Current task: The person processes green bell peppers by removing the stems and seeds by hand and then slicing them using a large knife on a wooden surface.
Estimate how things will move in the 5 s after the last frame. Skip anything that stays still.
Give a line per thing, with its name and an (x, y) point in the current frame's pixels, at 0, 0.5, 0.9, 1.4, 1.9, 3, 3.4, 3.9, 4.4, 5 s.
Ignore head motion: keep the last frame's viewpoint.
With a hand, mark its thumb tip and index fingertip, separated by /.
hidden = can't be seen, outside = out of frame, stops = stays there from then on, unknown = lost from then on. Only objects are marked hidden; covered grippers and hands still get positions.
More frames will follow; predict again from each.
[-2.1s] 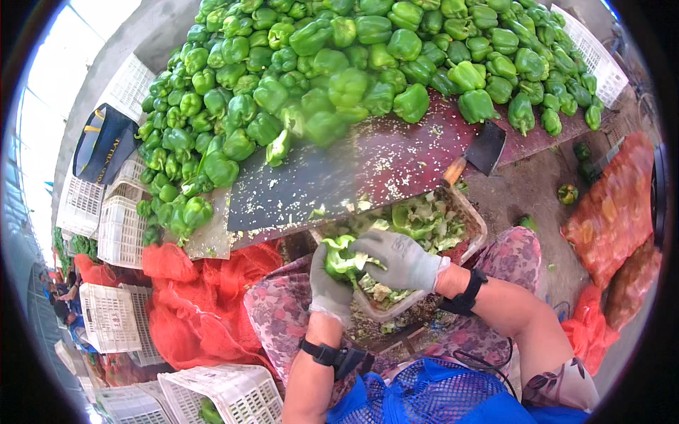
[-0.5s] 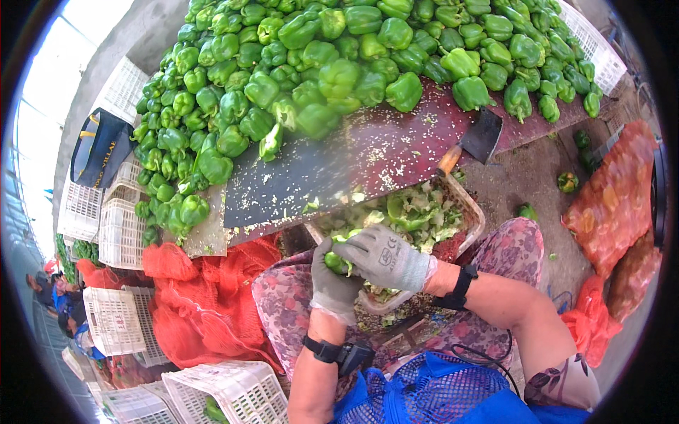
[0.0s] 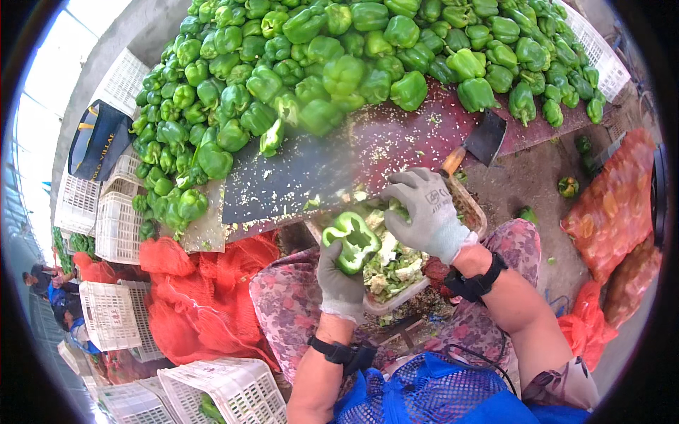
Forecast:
green bell pepper half: (351, 241) (346, 242) (331, 243) (327, 246) (162, 395) hidden hidden hidden hidden hidden
green bell pepper: (319, 117) (319, 117) (319, 117) (319, 117) (319, 117) (320, 110) (366, 131) (391, 183) (356, 202) (340, 181)
left hand: (335, 244)/(343, 225) (344, 251)/(332, 222) (313, 247)/(314, 223) (315, 249)/(313, 224) (163, 384)/(152, 385) (324, 134)/(293, 120) (360, 158)/(337, 135) (374, 224)/(354, 168) (356, 242)/(333, 193) (350, 215)/(318, 172)
right hand: (384, 211)/(383, 201) (355, 258)/(360, 255) (377, 249)/(381, 241) (353, 266)/(349, 258) (366, 271)/(364, 258) (381, 264)/(382, 255) (375, 258)/(378, 247) (369, 201)/(381, 172) (358, 209)/(357, 198) (382, 176)/(396, 155)

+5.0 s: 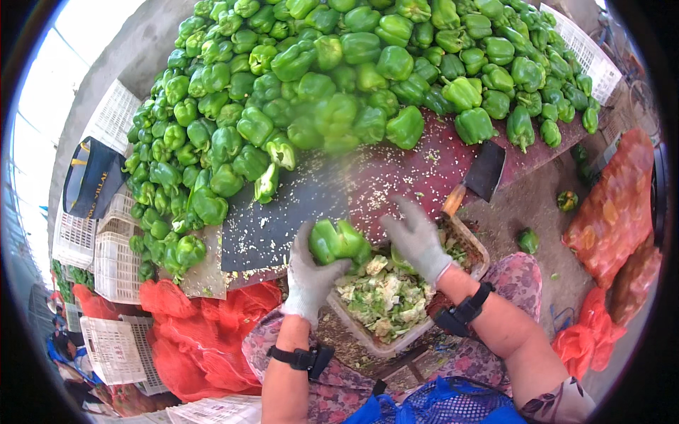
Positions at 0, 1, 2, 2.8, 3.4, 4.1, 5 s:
green bell pepper: (338, 244) (300, 227) (306, 244) (297, 253) (281, 259) (327, 282) (329, 268)
cleaver with wooden handle: (480, 177) (468, 192) (330, 246) (316, 241) (382, 194) (382, 201) (382, 201)
left hand: (350, 268)/(315, 224) (326, 225)/(287, 223) (330, 248)/(291, 234) (320, 252)/(282, 238) (268, 262)/(278, 238) (303, 255)/(336, 251) (317, 255)/(332, 247)
right hand: (380, 226)/(393, 200) (483, 210)/(484, 181) (365, 278)/(367, 259) (346, 270)/(347, 255) (400, 226)/(400, 210) (349, 295)/(344, 268) (343, 296)/(344, 279)

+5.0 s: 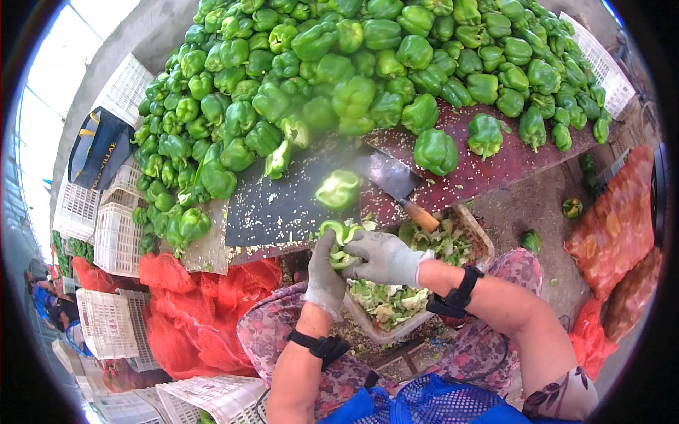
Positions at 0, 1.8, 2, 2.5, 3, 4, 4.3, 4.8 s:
green bell pepper: (339, 244) (347, 242) (342, 236) (347, 234) (354, 233) (315, 244) (327, 283) (162, 364)
left hand: (326, 233)/(341, 227) (334, 237)/(340, 223) (326, 236)/(335, 221) (335, 239)/(340, 221) (327, 237)/(348, 223) (298, 250)/(303, 224) (327, 300)/(320, 269) (180, 373)/(145, 361)
right hand: (348, 277)/(350, 259) (364, 242)/(374, 238) (359, 246)/(362, 239) (347, 248)/(344, 243) (350, 249)/(349, 250) (381, 270)/(378, 260) (380, 260)/(368, 235) (380, 260)/(383, 244)

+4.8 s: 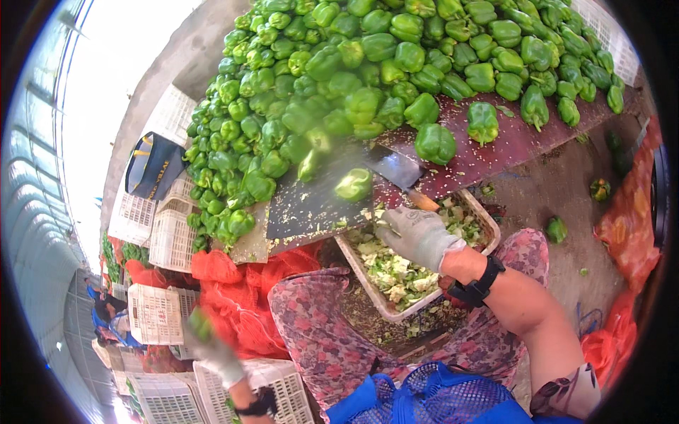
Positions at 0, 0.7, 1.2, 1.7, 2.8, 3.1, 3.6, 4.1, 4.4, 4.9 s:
green bell pepper half: (354, 185) (354, 184) (363, 198) (359, 229) (355, 248) (358, 261) (364, 270) (357, 268) (350, 269) (362, 256)
left hand: (214, 334)/(186, 320) (357, 208)/(345, 198) (356, 205)/(359, 211) (332, 235)/(347, 220) (343, 251)/(352, 239) (340, 247)/(352, 234) (354, 250)/(359, 244) (335, 258)/(345, 252) (332, 259)/(341, 251) (368, 254)/(355, 243)
right hand: (380, 236)/(386, 225) (381, 252)/(387, 240) (377, 234)/(377, 193) (372, 220)/(365, 206) (366, 269)/(353, 250) (372, 281)/(355, 260) (375, 292)/(364, 274) (376, 248)/(375, 234) (362, 262)/(368, 250) (375, 266)/(379, 260)

